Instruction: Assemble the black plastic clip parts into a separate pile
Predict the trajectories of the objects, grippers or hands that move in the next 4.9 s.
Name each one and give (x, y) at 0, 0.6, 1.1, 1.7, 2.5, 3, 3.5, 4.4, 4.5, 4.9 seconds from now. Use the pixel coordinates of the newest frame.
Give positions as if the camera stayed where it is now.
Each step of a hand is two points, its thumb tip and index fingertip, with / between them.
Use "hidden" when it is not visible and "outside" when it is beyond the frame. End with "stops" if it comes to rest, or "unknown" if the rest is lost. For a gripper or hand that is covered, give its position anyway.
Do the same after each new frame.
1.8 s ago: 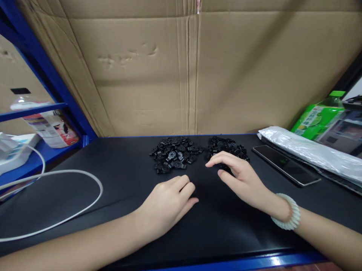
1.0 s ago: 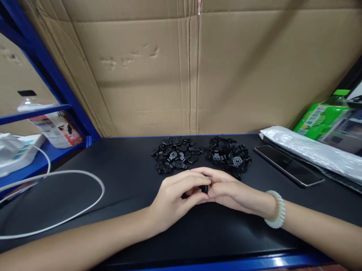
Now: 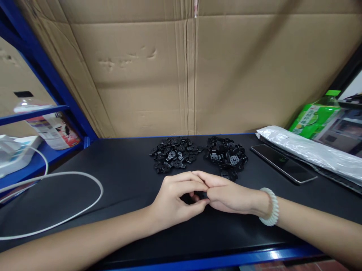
black plastic clip: (201, 195) (203, 182) hidden hidden hidden hidden hidden hidden hidden hidden
black plastic clip: hidden hidden hidden hidden (196, 183) (201, 189) (202, 192) (206, 180) (205, 179) hidden
left hand: (207, 199)/(212, 195) (195, 177)/(201, 173) (197, 197)/(212, 180) (201, 208)/(202, 177) (198, 194)/(196, 179) (204, 196)/(207, 185) (210, 199)/(213, 188) (192, 181)/(196, 180) (193, 181)/(198, 183) (199, 202)/(209, 186)
right hand: (209, 204)/(190, 187) (206, 192)/(190, 172) (233, 145)/(226, 129) (220, 172)/(203, 164) (203, 187)/(200, 185) (204, 197)/(191, 184) (208, 204)/(185, 184) (205, 185)/(192, 166) (209, 187)/(193, 165) (227, 153)/(216, 135)

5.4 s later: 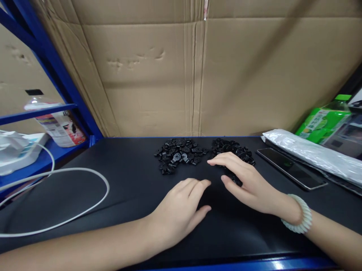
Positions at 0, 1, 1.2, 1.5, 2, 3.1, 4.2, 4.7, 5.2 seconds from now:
left hand: (206, 205)/(211, 185) (219, 210)/(221, 194) (221, 211)/(222, 197) (220, 209)/(221, 195) (216, 206)/(220, 200) (226, 175)/(212, 153) (228, 203)/(219, 168) (218, 205)/(218, 185) (216, 196)/(218, 185)
right hand: (224, 177)/(208, 165) (218, 199)/(200, 182) (219, 210)/(200, 192) (220, 210)/(202, 196) (215, 212)/(202, 195) (248, 143)/(239, 134) (241, 149)/(231, 147) (223, 169)/(218, 167) (215, 187)/(204, 178)

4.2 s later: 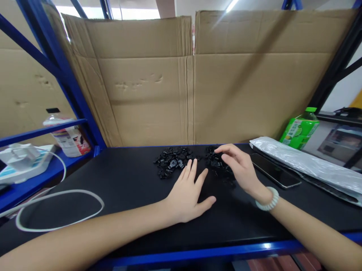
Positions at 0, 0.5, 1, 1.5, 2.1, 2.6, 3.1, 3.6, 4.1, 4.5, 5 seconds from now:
left hand: (216, 201)/(209, 171) (207, 202)/(208, 185) (204, 194)/(206, 184) (207, 198)/(211, 192) (204, 196)/(211, 193) (201, 193)/(210, 192) (197, 183)/(201, 185) (194, 182)/(198, 177) (196, 192)/(204, 187) (193, 207)/(198, 182) (181, 174)/(186, 174)
right hand: (223, 154)/(217, 153) (210, 171)/(206, 169) (203, 186)/(195, 179) (204, 200)/(191, 187) (207, 200)/(194, 185) (203, 197)/(188, 171) (206, 196)/(190, 170) (210, 191)/(192, 170) (229, 152)/(216, 142) (204, 184)/(199, 198) (201, 188)/(196, 188)

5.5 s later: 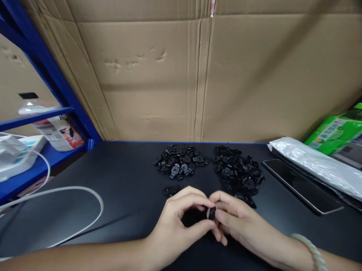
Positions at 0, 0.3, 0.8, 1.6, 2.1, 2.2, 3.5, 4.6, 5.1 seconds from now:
black plastic clip: (212, 214) (214, 220) (216, 223) (213, 228) (221, 213) (220, 211) hidden hidden hidden
black plastic clip: (172, 190) (172, 190) (172, 190) (172, 190) hidden hidden (196, 202) (213, 229) (213, 224)
left hand: (213, 223)/(216, 209) (221, 234)/(223, 218) (226, 234)/(231, 220) (219, 238)/(228, 229) (208, 211)/(220, 205) (204, 206)/(216, 198) (198, 198)/(200, 203) (219, 241)/(225, 224) (213, 227)/(224, 222)
right hand: (212, 211)/(210, 214) (222, 234)/(215, 207) (227, 239)/(215, 209) (224, 244)/(205, 214) (222, 223)/(211, 205) (227, 213)/(216, 200) (215, 205)/(213, 199) (225, 244)/(204, 206) (218, 236)/(201, 202)

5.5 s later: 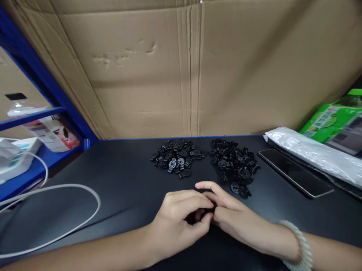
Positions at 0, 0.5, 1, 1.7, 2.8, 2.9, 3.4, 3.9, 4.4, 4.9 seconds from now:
black plastic clip: (208, 210) (214, 204) (208, 197) (207, 195) hidden hidden hidden hidden hidden hidden
black plastic clip: hidden hidden hidden hidden hidden hidden hidden (200, 198) (206, 205) (207, 207)
left hand: (209, 213)/(216, 212) (211, 212)/(215, 217) (198, 190)/(199, 200) (206, 203)/(208, 192) (205, 216)/(213, 205) (203, 211)/(205, 188) (201, 207)/(206, 196) (210, 210)/(209, 196) (217, 217)/(218, 203) (216, 217)/(214, 207)
right hand: (211, 219)/(196, 189) (211, 212)/(196, 187) (210, 213)/(199, 179) (199, 200)/(197, 193) (240, 146)/(235, 142) (237, 154)/(230, 151) (214, 193)/(208, 195) (210, 205)/(200, 187) (215, 220)/(194, 192) (214, 221)/(193, 199)

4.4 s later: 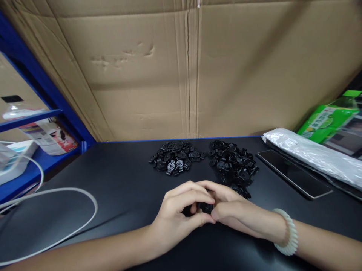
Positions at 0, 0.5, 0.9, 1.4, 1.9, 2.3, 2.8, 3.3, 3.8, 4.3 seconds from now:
black plastic clip: (206, 208) (207, 210) (208, 211) (204, 202) (204, 206) (207, 209) (209, 216) (209, 218) (211, 211) (206, 195)
left hand: (217, 221)/(218, 206) (216, 220)/(214, 210) (215, 220)/(194, 221) (205, 198)/(203, 196) (211, 212)/(217, 203) (214, 218)/(220, 207) (218, 227)/(219, 216) (211, 227)/(218, 223) (203, 206)/(211, 204) (194, 190)/(193, 186)
right hand: (215, 224)/(193, 195) (214, 224)/(193, 203) (214, 227)/(200, 209) (208, 207)/(192, 193) (207, 213)/(190, 189) (216, 221)/(193, 199) (219, 230)/(196, 207) (212, 228)/(200, 209) (209, 218)/(197, 195) (220, 207)/(200, 183)

